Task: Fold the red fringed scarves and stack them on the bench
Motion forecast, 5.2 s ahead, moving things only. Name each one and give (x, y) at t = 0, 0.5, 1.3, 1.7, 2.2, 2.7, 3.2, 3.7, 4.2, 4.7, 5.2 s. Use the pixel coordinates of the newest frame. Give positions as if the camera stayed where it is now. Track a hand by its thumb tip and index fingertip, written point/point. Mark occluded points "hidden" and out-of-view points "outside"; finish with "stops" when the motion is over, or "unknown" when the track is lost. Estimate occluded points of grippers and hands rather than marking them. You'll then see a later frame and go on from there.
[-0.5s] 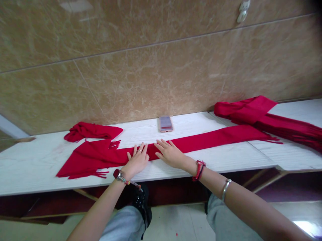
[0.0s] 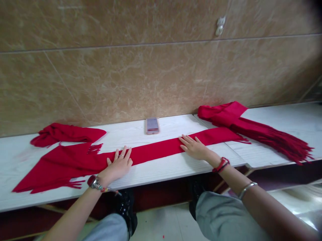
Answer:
long red fringed scarf: (143, 153) (150, 152) (155, 150) (156, 148) (155, 144) (175, 139) (185, 140) (186, 140) (172, 149) (178, 149) (174, 149)
left hand: (129, 159)/(131, 149) (133, 156)/(135, 146) (167, 141)/(165, 142) (166, 142)/(162, 142) (170, 132)/(167, 133) (211, 109)/(210, 109) (213, 120)/(215, 119) (220, 119)/(220, 114) (200, 132)/(198, 125) (211, 132)/(207, 127) (202, 127)/(201, 123)
right hand: (183, 148)/(179, 144) (200, 141)/(197, 135) (178, 149)/(178, 149) (178, 151)/(177, 151) (180, 141)/(175, 140) (216, 121)/(211, 111) (228, 130)/(220, 123) (233, 131)/(221, 124) (220, 133)/(208, 127) (235, 136)/(222, 130) (231, 136)/(218, 129)

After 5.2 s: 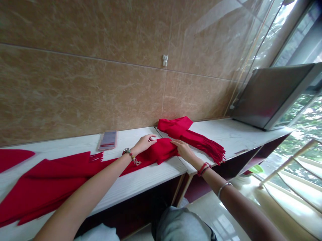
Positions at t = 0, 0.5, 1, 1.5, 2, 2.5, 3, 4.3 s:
long red fringed scarf: (128, 167) (122, 165) (118, 165) (115, 164) (111, 164) (111, 165) (109, 166) (121, 165)
left hand: (156, 141)/(156, 138) (165, 159)/(163, 148) (153, 153)/(158, 152) (155, 155)/(157, 143) (152, 157)/(157, 144) (152, 159)/(157, 146) (142, 156)/(155, 147) (167, 158)/(166, 148)
right hand: (179, 148)/(170, 143) (178, 150)/(169, 146) (177, 153)/(169, 148) (177, 146)/(168, 142) (179, 146)/(170, 142) (180, 154)/(171, 149) (185, 145)/(176, 143) (172, 152)/(168, 145)

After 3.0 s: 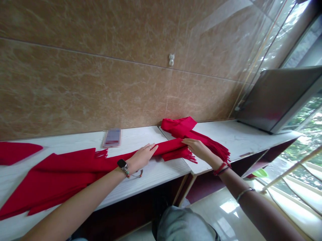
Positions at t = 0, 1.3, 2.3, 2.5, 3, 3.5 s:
long red fringed scarf: (114, 163) (125, 163) (138, 161) (124, 165) (117, 167) (108, 169)
left hand: (146, 154)/(159, 146) (171, 157)/(170, 147) (131, 161)/(127, 148) (107, 173)/(113, 158) unknown
right hand: (189, 145)/(180, 143) (176, 151)/(172, 145) (153, 146)/(152, 138) (133, 162)/(131, 151) (127, 166)/(123, 156) (113, 177)/(111, 164)

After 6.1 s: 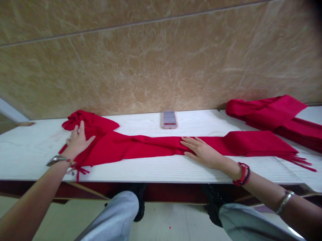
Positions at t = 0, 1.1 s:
left hand: (93, 135)/(80, 123) (145, 139)/(149, 130)

